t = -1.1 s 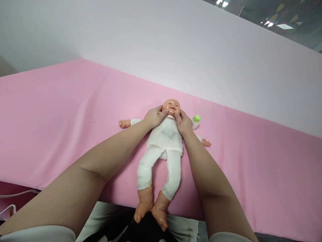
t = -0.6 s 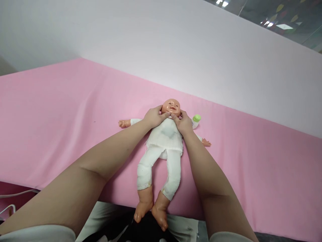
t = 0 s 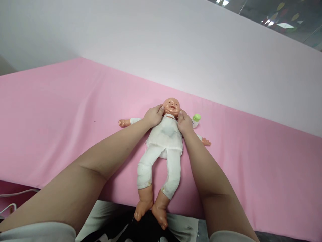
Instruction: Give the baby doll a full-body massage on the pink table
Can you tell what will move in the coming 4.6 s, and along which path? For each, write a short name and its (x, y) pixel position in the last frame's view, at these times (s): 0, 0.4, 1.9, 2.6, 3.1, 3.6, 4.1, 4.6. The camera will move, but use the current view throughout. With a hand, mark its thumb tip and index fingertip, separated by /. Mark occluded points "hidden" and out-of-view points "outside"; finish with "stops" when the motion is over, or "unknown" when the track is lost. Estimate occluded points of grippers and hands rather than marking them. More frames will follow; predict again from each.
small bottle with green cap: (196, 120) (196, 120) (196, 120) (196, 120) (190, 123) (191, 121) (192, 120) (195, 122)
left hand: (164, 106)/(166, 108) (170, 113)/(167, 108) (170, 112)/(165, 108) (164, 106)/(161, 101) (188, 120)/(187, 115) (196, 108)/(195, 112) (175, 105)/(179, 109) (167, 94)/(175, 100)
right hand: (180, 110)/(177, 109) (170, 115)/(177, 111) (171, 114)/(177, 112) (179, 113)/(179, 110) (189, 121)/(194, 112) (189, 123)/(190, 114) (189, 119)/(192, 113) (159, 127)/(164, 108)

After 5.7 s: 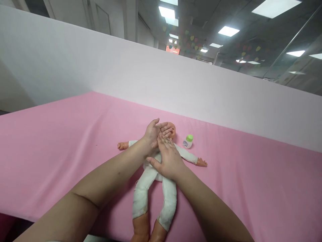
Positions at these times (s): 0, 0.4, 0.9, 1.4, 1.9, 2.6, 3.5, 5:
baby doll in white clothes: (154, 165) (154, 165) (154, 165) (154, 165) (154, 165) (157, 160) (158, 155) (158, 152)
left hand: (160, 118)/(168, 122) (170, 127)/(175, 131) (162, 122)/(169, 124) (166, 126)/(175, 132) (169, 134)/(168, 139) (158, 147)/(161, 143) (159, 150)/(162, 145) (152, 143)/(157, 142)
right hand: (146, 159)/(155, 135) (153, 150)/(163, 131) (145, 157)/(156, 137) (154, 151)/(162, 132) (164, 150)/(162, 152) (160, 173)/(155, 160) (174, 150)/(171, 143) (164, 166)/(159, 156)

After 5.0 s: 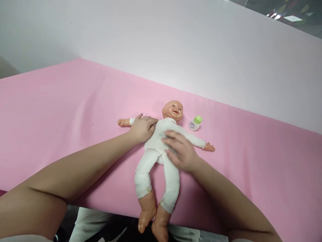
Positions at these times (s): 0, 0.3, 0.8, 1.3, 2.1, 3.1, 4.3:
baby doll in white clothes: (161, 141) (167, 138) (163, 141) (168, 142) (166, 146) (163, 142) (169, 145)
left hand: (154, 124)/(159, 123) (159, 126)/(164, 123) (159, 127)/(165, 124) (160, 130)/(165, 128) (166, 143)/(174, 132) (158, 126)/(162, 125) (168, 151)/(177, 139)
right hand: (167, 151)/(161, 141) (150, 181)/(145, 160) (165, 145)/(162, 132) (185, 133)/(179, 126) (181, 135)/(176, 127) (154, 172)/(151, 146) (181, 133)/(177, 128)

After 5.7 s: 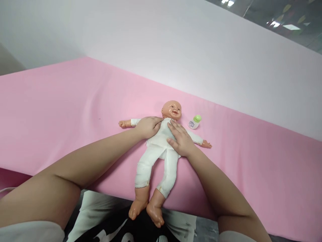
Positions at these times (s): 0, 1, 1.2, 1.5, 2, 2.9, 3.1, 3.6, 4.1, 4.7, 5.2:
left hand: (161, 123)/(165, 120) (141, 120)/(138, 112) (139, 117)/(132, 113) (140, 117)/(134, 109) (138, 110)/(136, 109) (135, 109)/(136, 109) (136, 111)/(137, 109) stops
right hand: (166, 139)/(167, 124) (202, 140)/(205, 132) (205, 139)/(204, 132) (207, 139)/(208, 129) (204, 136)/(203, 134) (205, 132)/(206, 134) (205, 134)/(206, 132) (204, 134)/(206, 136) (204, 134)/(203, 133) (204, 133)/(204, 136) (204, 137)/(203, 133)

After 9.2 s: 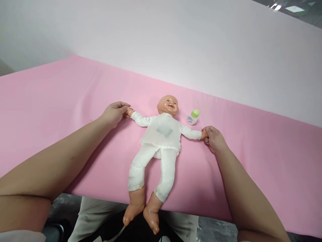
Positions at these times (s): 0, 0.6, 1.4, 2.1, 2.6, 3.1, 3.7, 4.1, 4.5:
left hand: (130, 109)/(130, 107) (131, 111)/(131, 106) (142, 115)/(140, 109) (151, 129)/(153, 122) (136, 106)/(133, 110) (153, 134)/(158, 128) (144, 113)/(141, 113) (137, 107)/(134, 107) (152, 131)/(156, 124)
right hand: (203, 127)/(204, 131) (203, 132)/(202, 127) (198, 128)/(201, 126) (186, 137)/(186, 128) (200, 125)/(203, 122) (180, 143)/(173, 138) (192, 130)/(197, 120) (201, 124)/(206, 124) (181, 142)/(178, 133)

